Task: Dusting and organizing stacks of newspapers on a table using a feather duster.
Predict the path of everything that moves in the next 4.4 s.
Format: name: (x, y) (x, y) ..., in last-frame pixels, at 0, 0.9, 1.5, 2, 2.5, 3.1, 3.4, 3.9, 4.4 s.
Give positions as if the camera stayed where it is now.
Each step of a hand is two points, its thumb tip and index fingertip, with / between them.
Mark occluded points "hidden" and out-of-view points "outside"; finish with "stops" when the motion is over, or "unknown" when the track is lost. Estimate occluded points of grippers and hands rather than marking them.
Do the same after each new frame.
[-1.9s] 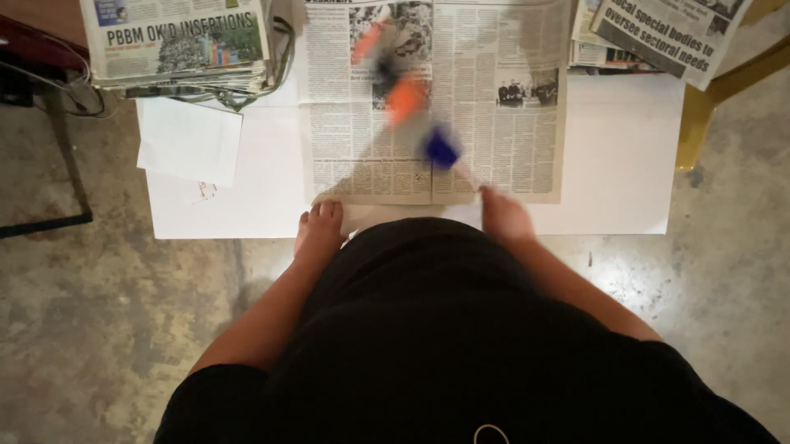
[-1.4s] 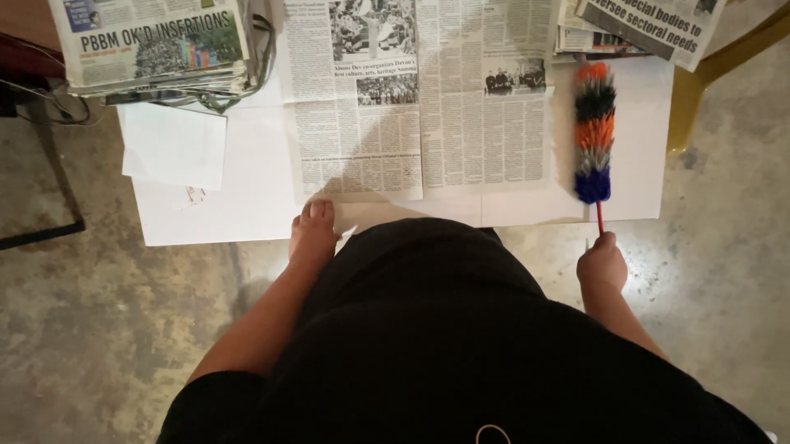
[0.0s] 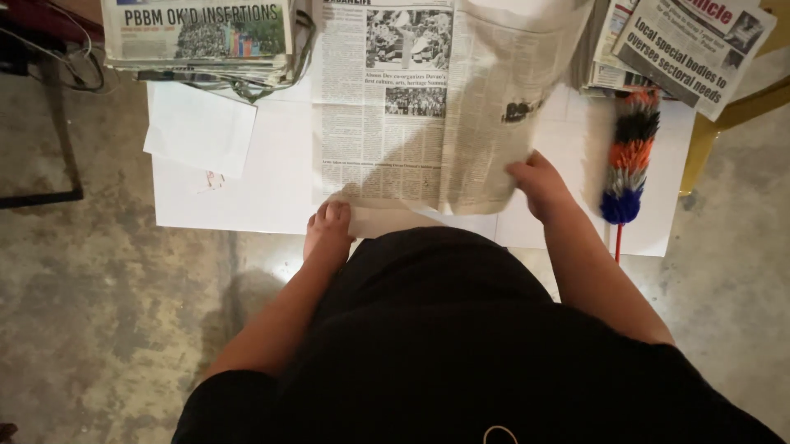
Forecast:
multicolored feather duster with red handle: (628, 178) (628, 178) (631, 180) (588, 160) (464, 148) (453, 161) (507, 45) (518, 85) (404, 155)
Gold Star Daily newspaper: (442, 101) (382, 106) (383, 106) (458, 115) (448, 109) (435, 104) stops
left hand: (354, 241)/(346, 205) (338, 230)/(338, 207) (346, 179)/(309, 162) (390, 168)/(368, 135) (381, 177)/(359, 147) (386, 243)/(386, 204) (386, 243)/(385, 204) (392, 237)/(389, 197) (385, 233)/(387, 197)
right hand: (510, 167)/(506, 153) (464, 158)/(460, 148) (603, 252)/(608, 254) (547, 237)/(544, 232) (515, 217)/(516, 202) (541, 173)/(522, 161) (550, 129)/(551, 120) (571, 153)/(570, 142) (493, 174)/(466, 162)

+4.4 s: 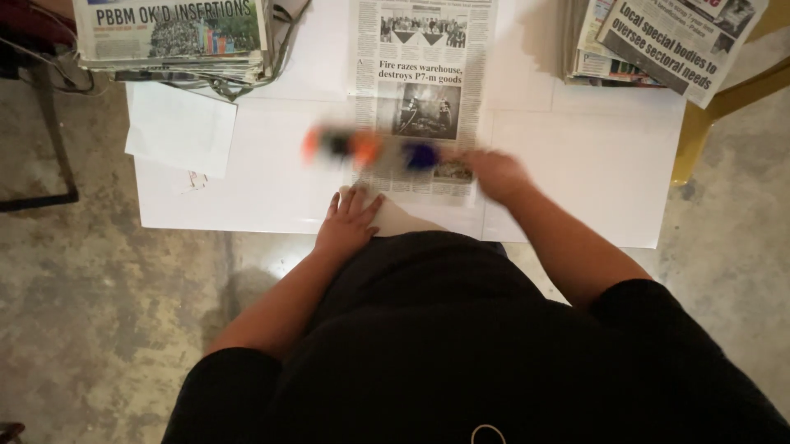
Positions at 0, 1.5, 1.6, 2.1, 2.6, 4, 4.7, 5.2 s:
multicolored feather duster with red handle: (393, 153) (583, 131) stops
Gold Star Daily newspaper: (417, 95) (414, 95) (414, 95) (411, 126) (393, 122) (554, 72) outside outside
left hand: (378, 232)/(379, 196) (367, 176)/(332, 150) (363, 173)/(329, 155) (354, 181)/(355, 144) (349, 153)/(350, 157) (436, 119)/(436, 118) (584, 54)/(578, 50) (574, 60)/(556, 34)
right hand: (486, 169)/(458, 158) (464, 169)/(477, 166) (471, 165)/(469, 170) (507, 170)/(503, 175) (455, 163)/(467, 142) (541, 137)/(531, 116) (633, 89)/(629, 86) (643, 94)/(631, 104)

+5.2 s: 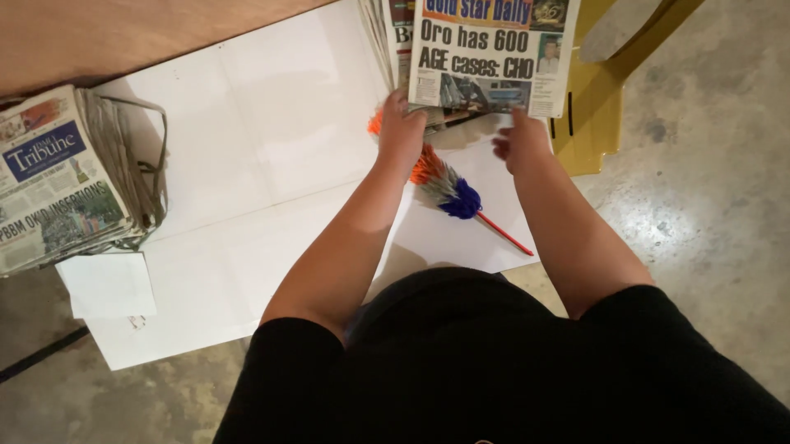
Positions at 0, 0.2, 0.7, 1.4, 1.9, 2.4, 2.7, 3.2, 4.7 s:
Gold Star Daily newspaper: (491, 44) (495, 44) (460, 38) (412, 67) stops
Sunday Daily Tribune newspaper: (47, 175) (47, 175) (47, 175) (47, 175) (47, 175) (78, 183) (77, 178) (93, 167) (98, 175)
left hand: (420, 114)/(399, 92) (420, 113)/(404, 89) (409, 114)/(397, 90) (323, 215)/(318, 197) (52, 240)/(15, 244) (55, 214)/(15, 237) (50, 223)/(22, 235) (49, 230)/(44, 225) (17, 228)/(33, 217)
right hand: (512, 107)/(506, 118) (541, 103)/(540, 101) (524, 94)/(522, 92) (365, 213)/(362, 199) (223, 255)/(225, 247) (184, 230)/(178, 207) (177, 181)/(190, 175) (177, 173)/(185, 181) (177, 160)/(180, 166)

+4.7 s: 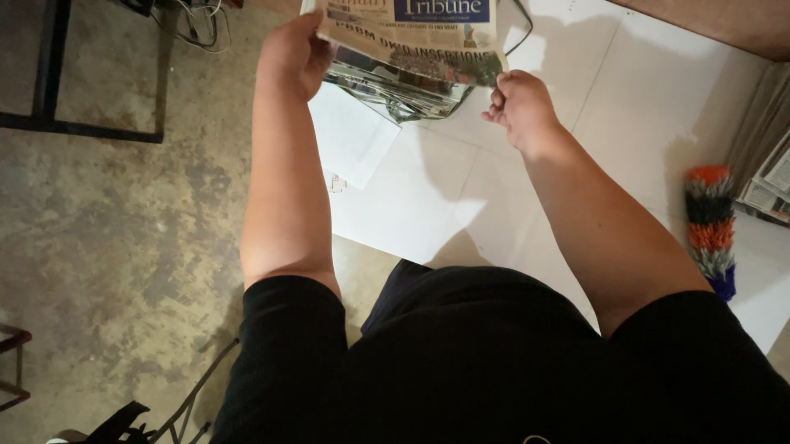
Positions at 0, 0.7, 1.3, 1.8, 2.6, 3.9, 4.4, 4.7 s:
Sunday Daily Tribune newspaper: (413, 31) (495, 166) (523, 175) (524, 179) (638, 157) (555, 161) stops
left hand: (311, 16)/(322, 16) (429, 208)/(429, 206) (473, 148)/(474, 120) (472, 123)/(477, 114) (635, 125)/(624, 116) (540, 87)/(549, 62) (518, 198)/(531, 165) (522, 200)/(535, 170)
right hand: (502, 77)/(498, 84) (562, 228)/(555, 231) (575, 252)/(573, 257) (576, 253)/(577, 255) (671, 214)/(675, 193) (629, 158)/(653, 149) (538, 193)/(548, 160) (564, 201)/(574, 169)

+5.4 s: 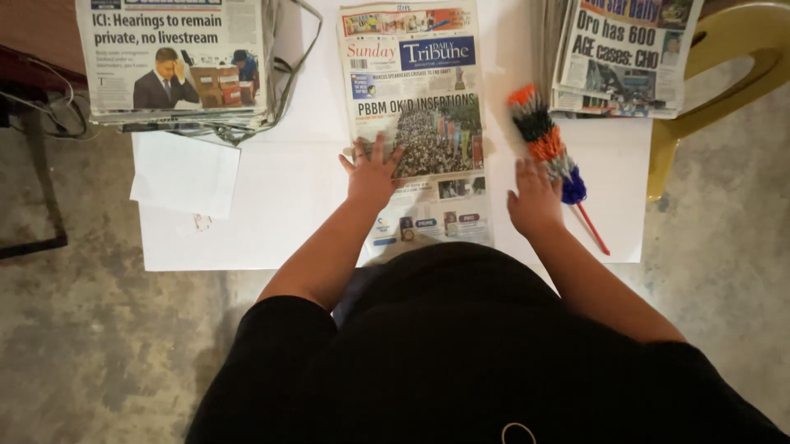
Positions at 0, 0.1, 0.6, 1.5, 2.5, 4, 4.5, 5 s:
multicolored feather duster with red handle: (558, 168) (558, 168) (569, 172) (437, 191) (461, 136) (479, 130) (392, 234) (457, 84)
Sunday Daily Tribune newspaper: (417, 136) (417, 136) (417, 136) (440, 136) (426, 138) stops
left hand: (405, 182)/(401, 146) (405, 184)/(404, 147) (389, 208)/(371, 179) (379, 231)/(374, 201) (367, 263)/(374, 242) (370, 263)/(375, 240) (369, 261)/(374, 239) (372, 254)/(371, 235)
right hand: (510, 193)/(520, 160) (531, 202)/(546, 169) (591, 230)/(594, 229) (500, 224)/(495, 215) (525, 175)/(524, 174) (518, 183)/(522, 184) (472, 224)/(471, 222) (492, 150)/(494, 149)

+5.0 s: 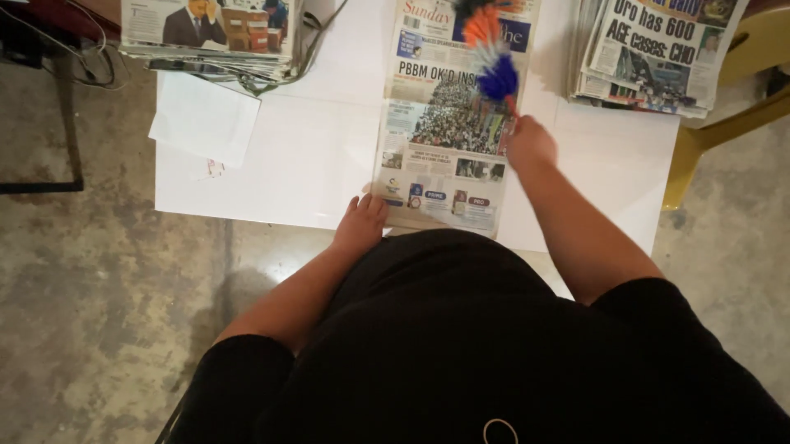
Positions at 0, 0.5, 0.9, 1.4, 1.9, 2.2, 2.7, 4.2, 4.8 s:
multicolored feather duster with red handle: (490, 55) (484, 104) (514, 94) (572, 77) (567, 105) (554, 108) (548, 114) (543, 100) (568, 107)
left hand: (380, 224)/(381, 205) (407, 226)/(415, 190) (404, 218)/(409, 191) (411, 199)/(408, 199) (413, 195)/(407, 194) (405, 184)/(400, 178) (408, 191)/(391, 193) (365, 172)/(371, 171) (329, 152)/(319, 154)
right hand: (513, 135)/(515, 135) (534, 161)/(533, 160) (535, 167)/(536, 171) (561, 165)/(555, 172) (535, 173)/(531, 184) (517, 176)/(516, 185) (509, 178)/(507, 186) (497, 188)/(504, 184) (526, 195)/(528, 194)

